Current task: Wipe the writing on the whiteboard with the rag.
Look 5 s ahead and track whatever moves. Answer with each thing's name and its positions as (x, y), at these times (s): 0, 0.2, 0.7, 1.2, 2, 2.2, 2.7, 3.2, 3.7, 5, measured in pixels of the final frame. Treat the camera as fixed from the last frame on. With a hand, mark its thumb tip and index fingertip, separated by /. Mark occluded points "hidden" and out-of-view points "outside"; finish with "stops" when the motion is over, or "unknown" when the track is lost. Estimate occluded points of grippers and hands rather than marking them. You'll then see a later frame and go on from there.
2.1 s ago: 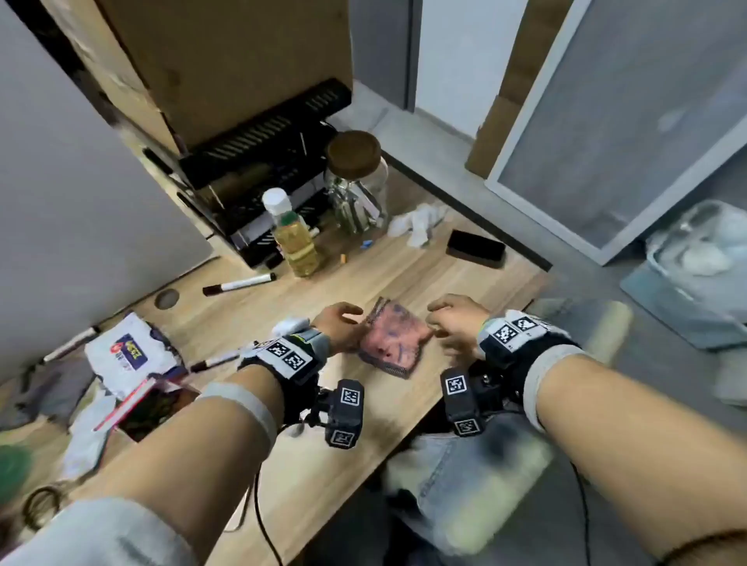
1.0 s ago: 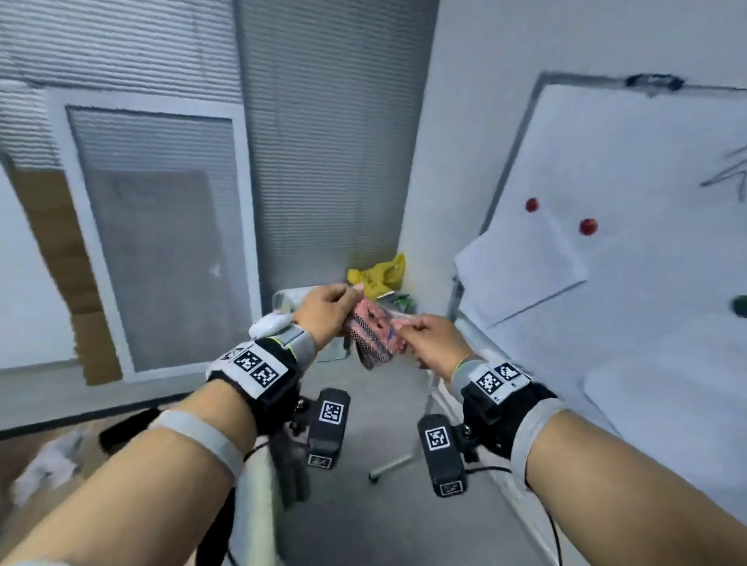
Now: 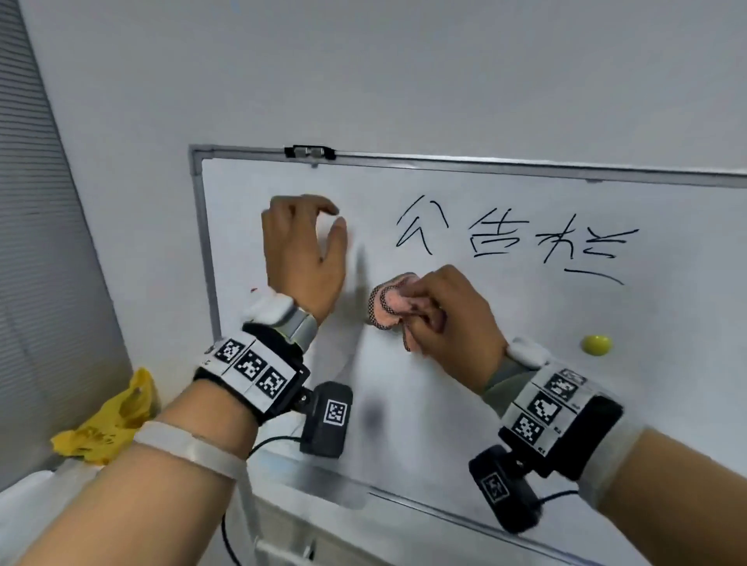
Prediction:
pink rag: (392, 303) (388, 276) (384, 282) (383, 372) (421, 307) (413, 384) (405, 374) (392, 377) (428, 412) (496, 391)
white paper sheet: (502, 414) (502, 414) (502, 414) (502, 414) (502, 414) (502, 414) (502, 414) (502, 414) (502, 414) (528, 437)
left hand: (340, 223)/(336, 217) (364, 164)/(371, 145) (368, 153)/(376, 161) (363, 157)/(376, 163) (372, 162)/(380, 155) (372, 162)/(378, 155) (375, 163)/(378, 155) (378, 163)/(377, 155) (468, 344)/(460, 317) (480, 362)/(470, 349)
right hand: (415, 320)/(406, 297) (400, 290)/(389, 274) (391, 313)/(382, 298) (411, 374)/(389, 345) (436, 314)/(434, 310) (437, 387)/(429, 390) (431, 376)/(422, 378) (418, 389)/(409, 391) (451, 431)/(448, 420) (520, 399)/(535, 401)

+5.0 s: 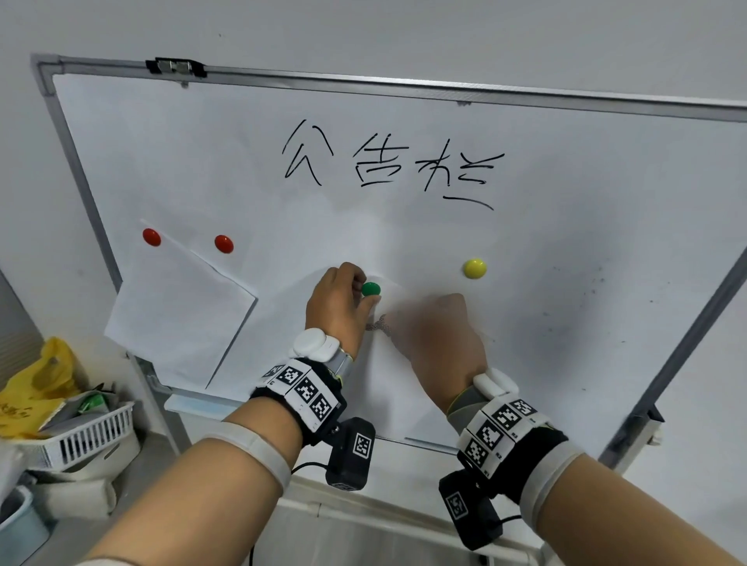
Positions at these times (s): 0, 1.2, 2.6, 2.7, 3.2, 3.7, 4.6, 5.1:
pink rag: (389, 323) (357, 346) (307, 415) (302, 426) (329, 436) (291, 425) (333, 438) (310, 440)
green round magnet: (370, 289) (375, 262) stops
white paper sheet: (418, 362) (427, 330) (403, 325) stops
left hand: (376, 297)/(365, 285) (327, 287)/(319, 290) (278, 437)/(270, 432) (272, 437)/(266, 431) (267, 427)/(269, 422) (271, 418)/(286, 413) (273, 409)/(281, 412) (280, 417)/(293, 418)
right hand: (410, 328)/(423, 329) (370, 350)/(380, 339) (323, 411)/(319, 418) (319, 429)/(310, 431) (355, 461)/(336, 449) (312, 442)/(297, 429) (350, 462)/(338, 447) (331, 461)/(319, 449)

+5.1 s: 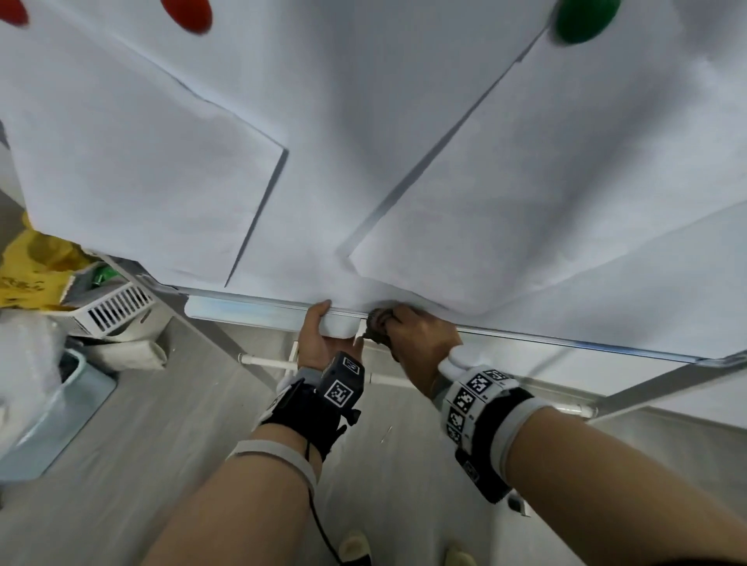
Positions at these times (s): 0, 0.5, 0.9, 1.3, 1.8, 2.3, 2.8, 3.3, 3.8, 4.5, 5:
pink rag: (378, 326) (292, 302) (245, 305) (191, 305) (190, 303) (217, 306) (273, 315) (346, 311) (482, 333) (625, 356) (591, 351)
left hand: (338, 302)/(353, 301) (175, 300)/(219, 292) (189, 305)/(219, 300) (189, 311)/(202, 312) (192, 313)/(195, 314) (196, 314)/(205, 313) (194, 307)/(209, 307) (263, 276)/(317, 281) (380, 286)/(407, 293) (573, 313)/(537, 313) (580, 306)/(548, 317)
right hand: (407, 348)/(391, 336) (316, 325)/(296, 320) (257, 351)/(237, 320) (196, 332)/(187, 313) (194, 337)/(185, 311) (228, 352)/(214, 323) (298, 339)/(279, 333) (368, 340)/(347, 322) (510, 368)/(483, 354) (653, 402)/(625, 373) (610, 371)/(584, 349)

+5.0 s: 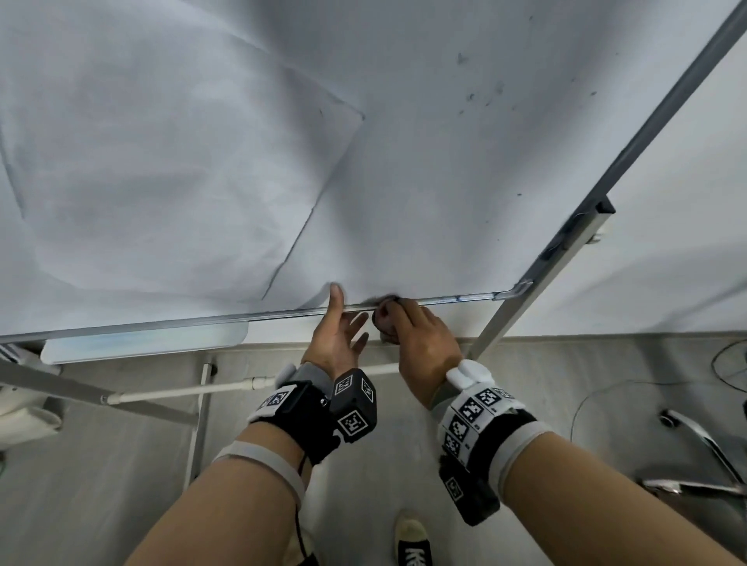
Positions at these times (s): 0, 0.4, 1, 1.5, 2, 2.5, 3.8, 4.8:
pink rag: (386, 317) (490, 325) (475, 310) (490, 308) (455, 318) (483, 307) (429, 306) outside
left hand: (342, 280)/(359, 291) (342, 285)/(350, 287) (344, 284)/(354, 292) (346, 283)/(358, 301) (343, 285)/(356, 306) (343, 287)/(355, 303) (248, 272)/(311, 275) unknown
right hand: (400, 334)/(386, 316) (512, 334)/(504, 310) (478, 316)/(474, 303) (496, 307)/(485, 295) (460, 319)/(443, 309) (482, 305)/(479, 295) (447, 292)/(447, 292) unknown

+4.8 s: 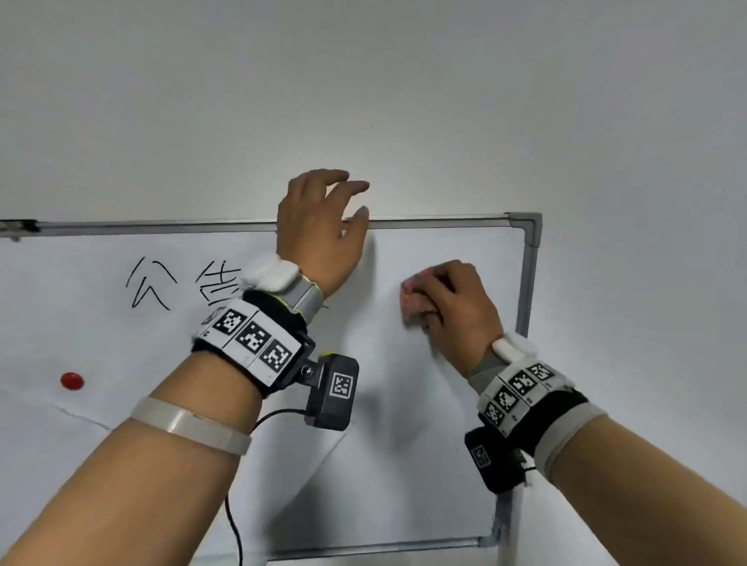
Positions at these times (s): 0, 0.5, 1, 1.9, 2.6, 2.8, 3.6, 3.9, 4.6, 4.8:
pink rag: (417, 300) (390, 309) (426, 389) (474, 438) (460, 430) (445, 362) (413, 461) (407, 357) (429, 375) (412, 308)
left hand: (360, 206)/(364, 192) (358, 214)/(371, 213) (399, 217)/(396, 213) (391, 221)/(380, 216) (394, 229)/(380, 218) (395, 229)/(382, 217) (382, 231)/(387, 213) stops
right hand: (426, 297)/(413, 287) (406, 332)/(384, 306) (445, 398)/(414, 395) (485, 453)/(459, 433) (472, 447)/(443, 435) (462, 378)/(424, 371) (429, 470)/(400, 471) (409, 380)/(384, 371) (408, 391)/(390, 388) (439, 326)/(408, 311)

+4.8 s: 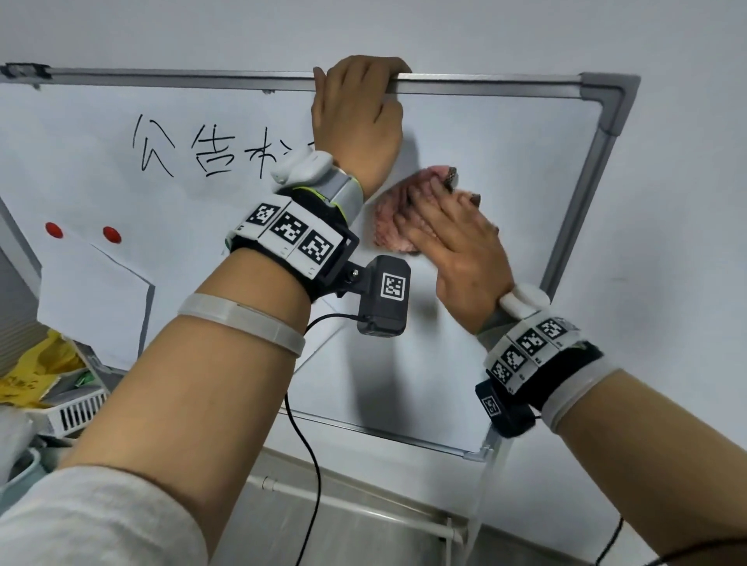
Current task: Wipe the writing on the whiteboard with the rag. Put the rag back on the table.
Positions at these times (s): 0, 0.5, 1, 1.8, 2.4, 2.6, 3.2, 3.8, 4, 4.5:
pink rag: (414, 211) (440, 311) (444, 385) (433, 413) (347, 409) (274, 474) hidden hidden hidden hidden
left hand: (377, 101)/(400, 72) (372, 98)/(396, 71) (375, 102)/(399, 72) (377, 113)/(396, 74) (300, 317)/(309, 309) (227, 465)/(225, 447) unknown
right hand: (445, 239)/(408, 214) (469, 320)/(432, 316) (453, 408)/(433, 399) (429, 413)/(415, 410) (364, 391)/(339, 384) (288, 421)/(273, 422) outside unknown

